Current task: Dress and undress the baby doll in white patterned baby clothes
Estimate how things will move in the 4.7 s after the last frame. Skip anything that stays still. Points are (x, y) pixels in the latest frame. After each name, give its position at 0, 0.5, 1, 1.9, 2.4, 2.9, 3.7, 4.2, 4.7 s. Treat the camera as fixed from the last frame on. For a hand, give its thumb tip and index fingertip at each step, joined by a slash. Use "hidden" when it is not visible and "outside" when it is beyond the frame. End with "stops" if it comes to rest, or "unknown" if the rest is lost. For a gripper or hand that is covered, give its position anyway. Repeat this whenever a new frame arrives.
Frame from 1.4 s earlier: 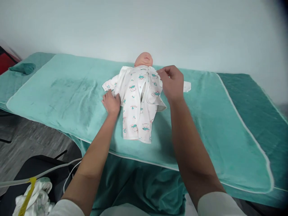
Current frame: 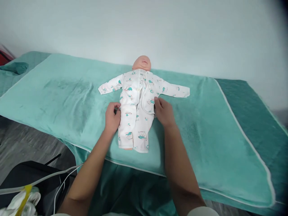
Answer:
left hand: (117, 111)/(120, 107) (116, 111)/(119, 105) (116, 113)/(120, 112) (116, 113)/(120, 113) (115, 113)/(119, 113) (124, 85)/(127, 82) (141, 66)/(141, 67) (142, 67)/(139, 67) (140, 72)/(139, 67)
right hand: (155, 96)/(158, 107) (147, 117)/(151, 115) (140, 152)/(143, 146) (128, 148)/(130, 144) (129, 155)/(129, 156) (151, 80)/(154, 80) (143, 67)/(143, 69) (139, 73)/(141, 72) (136, 78)/(141, 67)

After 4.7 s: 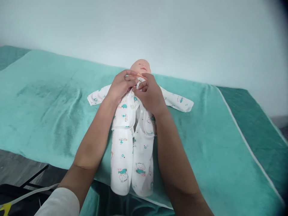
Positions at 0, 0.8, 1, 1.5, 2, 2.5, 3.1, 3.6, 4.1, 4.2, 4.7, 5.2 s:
left hand: (138, 81)/(137, 75) (136, 95)/(137, 96) (140, 92)/(139, 93) (140, 94)/(138, 94) (138, 95)/(136, 93) (138, 111)/(137, 110) (140, 108)/(137, 108) (140, 109)/(137, 107) (139, 110)/(136, 107) (140, 110)/(137, 106) (134, 111)/(138, 104) (133, 112)/(135, 105)
right hand: (134, 88)/(139, 75) (145, 96)/(146, 99) (146, 93)/(147, 95) (141, 97)/(142, 94) (135, 102)/(137, 96) (141, 114)/(144, 116) (140, 106)/(144, 107) (138, 105)/(142, 109) (138, 109)/(138, 109) (138, 109)/(137, 109) (138, 109)/(138, 106) (138, 107)/(138, 104)

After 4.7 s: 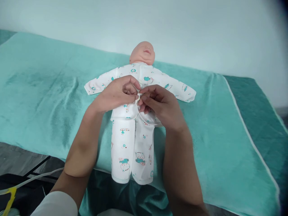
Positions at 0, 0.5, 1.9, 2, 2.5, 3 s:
left hand: (135, 99)/(139, 92) (134, 100)/(137, 93) (94, 94)/(90, 83) (92, 94)/(91, 83) (81, 86)/(83, 78) (81, 96)/(82, 88)
right hand: (140, 96)/(140, 94) (140, 94)/(140, 92) (181, 99)/(192, 95) (182, 98)/(193, 95) (185, 98)/(195, 94) (191, 104)/(195, 99)

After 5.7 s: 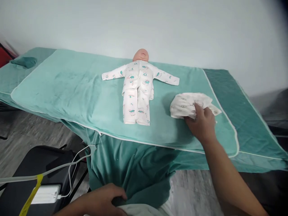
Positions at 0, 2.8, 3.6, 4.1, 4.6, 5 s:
crumpled cream baby clothes: (193, 106) (198, 109) stops
left hand: outside/(126, 202) (101, 189)/(93, 203) (104, 155)/(100, 170) (105, 153)/(101, 169) (109, 151)/(105, 161) (111, 141)/(107, 154)
right hand: (186, 118)/(197, 106) (159, 201)/(166, 207) (150, 168)/(161, 184) (149, 167)/(159, 181) (154, 170)/(164, 184) (152, 161)/(163, 175)

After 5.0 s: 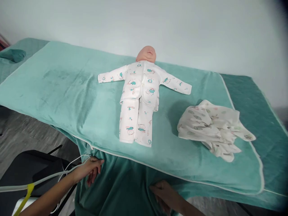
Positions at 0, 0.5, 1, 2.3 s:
left hand: (103, 157)/(98, 172) (102, 156)/(98, 171) (96, 176)/(103, 173) (97, 175)/(108, 169)
right hand: (150, 183)/(161, 201) (148, 183)/(157, 197) (154, 193)/(146, 188) (152, 192)/(141, 180)

